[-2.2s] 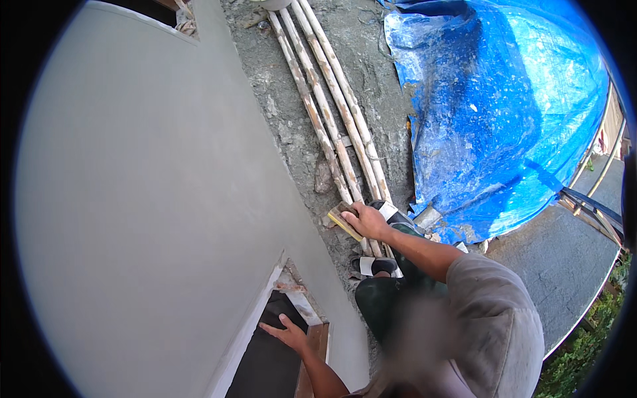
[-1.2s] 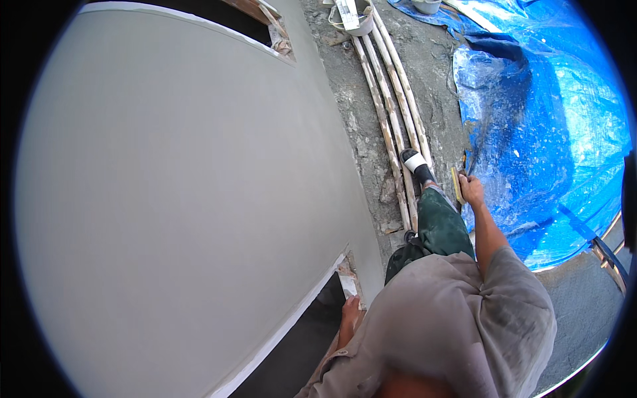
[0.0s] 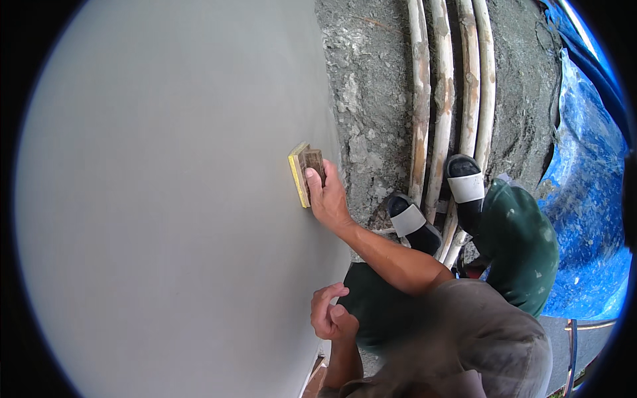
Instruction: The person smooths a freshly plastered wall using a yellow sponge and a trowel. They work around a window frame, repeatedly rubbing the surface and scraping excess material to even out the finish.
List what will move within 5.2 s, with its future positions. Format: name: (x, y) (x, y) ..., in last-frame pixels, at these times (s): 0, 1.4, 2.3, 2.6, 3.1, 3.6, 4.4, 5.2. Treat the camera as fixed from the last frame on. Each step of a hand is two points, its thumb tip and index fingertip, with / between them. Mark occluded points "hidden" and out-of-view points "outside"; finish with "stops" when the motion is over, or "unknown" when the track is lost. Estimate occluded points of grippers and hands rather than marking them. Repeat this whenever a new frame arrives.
yellow sponge float with wooden handle: (306, 174) (280, 60) (295, 117) (320, 109) (323, 152) (341, 137) (225, 12) outside
left hand: (338, 308)/(326, 289) (335, 266)/(320, 252) (356, 297)/(337, 272) (347, 314)/(328, 286) (349, 319)/(328, 287) (341, 317)/(324, 288) (332, 280)/(326, 265) (333, 272)/(318, 254)
right hand: (311, 169)/(315, 163) (279, 37)/(286, 35) (298, 93)/(302, 92) (320, 100)/(323, 101) (325, 147)/(328, 147) (344, 130)/(346, 137) (227, 9)/outside outside

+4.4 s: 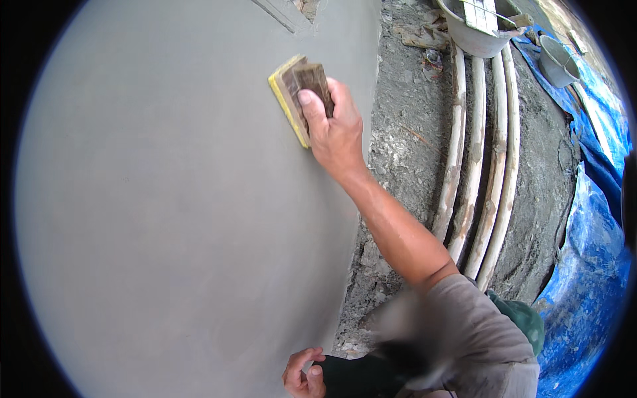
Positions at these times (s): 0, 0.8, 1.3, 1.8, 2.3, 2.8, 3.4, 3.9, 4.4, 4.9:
yellow sponge float with wooden handle: (299, 98) (349, 70) (302, 142) (340, 75) (327, 100) (368, 147) (360, 175) (374, 58) (359, 285) (351, 227)
left hand: (316, 365)/(314, 350) (319, 358)/(309, 339) (328, 358)/(331, 332) (267, 387)/(275, 319) (272, 368)/(261, 303) (266, 369)/(256, 288) (264, 381)/(258, 279) (271, 365)/(267, 272) (293, 390)/(310, 324) (343, 354)/(337, 318)
right hand: (301, 97)/(315, 88) (353, 58)/(360, 66) (303, 145)/(319, 135) (344, 67)/(353, 67) (329, 98)/(338, 94) (372, 138)/(373, 148) (364, 166)/(366, 175) (381, 48)/(378, 59) (360, 287)/(366, 283) (357, 238)/(357, 229)

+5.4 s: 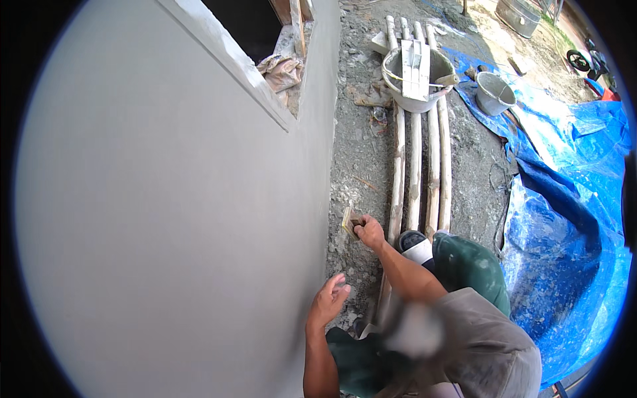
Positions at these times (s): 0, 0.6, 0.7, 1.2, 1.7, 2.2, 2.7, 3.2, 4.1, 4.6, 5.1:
yellow sponge float with wooden handle: (351, 221) (542, 205) (560, 220) (519, 97) outside (325, 51) (418, 227) (361, 80) (406, 12) (427, 25) (431, 28)
large grey mortar bucket with yellow handle: (418, 78) (418, 78) (418, 78) (418, 78) (418, 78) (418, 78) (422, 81) (408, 31) stops
white plastic plastering float: (415, 70) (415, 70) (415, 70) (415, 70) (415, 70) (415, 70) (417, 62) (404, 21) (411, 13) stops
steel trowel with wooden handle: (445, 81) (445, 81) (445, 81) (445, 81) (445, 81) (445, 81) hidden hidden (433, 34) (431, 20) (449, 18)
left hand: (348, 288)/(341, 276) outside outside (310, 368)/(308, 361) outside (327, 79)/(306, 100) (422, 259)/(404, 271) (359, 96)/(350, 104) (399, 18)/(396, 18) (420, 26)/(421, 29) (425, 28)/(425, 33)
right hand: (356, 227)/(358, 223) (543, 212)/(539, 206) (563, 225)/(559, 221) (525, 114)/(517, 112) unknown

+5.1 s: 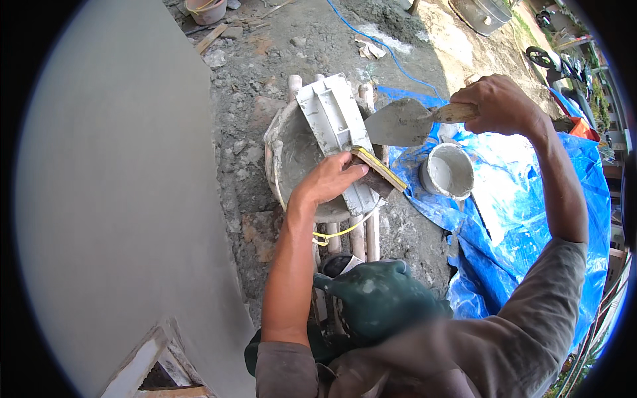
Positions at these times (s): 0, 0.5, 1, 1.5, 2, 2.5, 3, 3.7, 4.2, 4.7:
yellow sponge float with wooden handle: (376, 171) (375, 174) (368, 171) (228, 269) outside (311, 232) stops
steel trowel with wooden handle: (418, 119) (431, 136) (490, 146) (323, 74) (249, 148) (481, 111) (436, 102) (252, 219) (245, 261) (208, 269)
left hand: (363, 169)/(359, 162) (364, 174)/(358, 164) (353, 168)/(349, 160) (239, 278)/(225, 264) outside (308, 237)/(307, 233) (308, 241)/(297, 239) (251, 312)/(248, 301) (213, 311)/(208, 290) (179, 297)/(183, 287)
right hand: (475, 122)/(462, 106) (486, 152)/(478, 133) (526, 185)/(528, 170) (352, 194)/(344, 159) (298, 230)/(284, 206) (469, 197)/(467, 169) (434, 166)/(423, 140) (299, 296)/(297, 267) (293, 322)/(291, 293) (267, 302)/(256, 280)

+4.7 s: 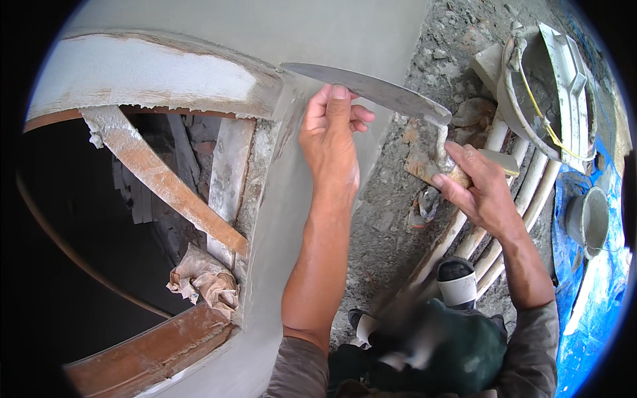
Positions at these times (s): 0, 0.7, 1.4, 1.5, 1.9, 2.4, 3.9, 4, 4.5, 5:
steel trowel with wooden handle: (388, 97) (385, 91) (393, 94) (389, 92) (394, 102) (397, 98) (400, 127) (403, 130) (382, 143) (385, 151)
left hand: (337, 85)/(344, 87) (351, 64)/(347, 79) (371, 63)/(357, 81) (366, 59)/(352, 79) (373, 75)/(362, 90) (378, 69)/(360, 83) (376, 97)/(370, 111) (364, 117)/(367, 127) (335, 125)/(340, 137) (340, 129)/(346, 139)
right hand: (438, 182)/(444, 146) (440, 169)/(442, 130) (446, 169)/(448, 134) (442, 167)/(444, 131) (445, 170)/(447, 138) (444, 172)/(449, 138) (445, 187)/(449, 157) (447, 201)/(449, 178) (430, 209)/(429, 195) (432, 222)/(429, 214)

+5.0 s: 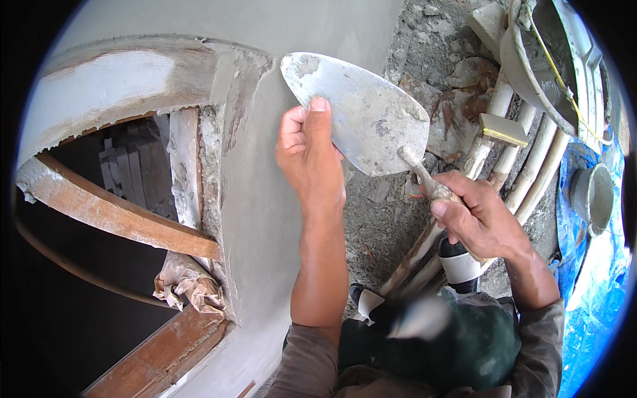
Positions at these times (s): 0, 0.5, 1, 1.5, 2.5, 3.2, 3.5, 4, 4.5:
steel trowel with wooden handle: (374, 121) (366, 125) (369, 122) (363, 139) (350, 196) (364, 144) (360, 149) (353, 174) (346, 192)
left hand: (315, 99)/(324, 110) (305, 101)/(313, 111) (306, 101)/(314, 106) (299, 123)/(306, 123) (289, 185)/(301, 187) (305, 118)/(315, 125) (299, 123)/(310, 133) (295, 153)/(306, 159) (290, 177)/(301, 179)
right hand: (435, 206)/(431, 193) (433, 210)/(428, 193) (430, 211)/(427, 194) (422, 226)/(422, 206) (413, 265)/(414, 238) (422, 226)/(414, 214) (416, 231)/(417, 218) (408, 250)/(406, 229) (402, 263)/(400, 242)

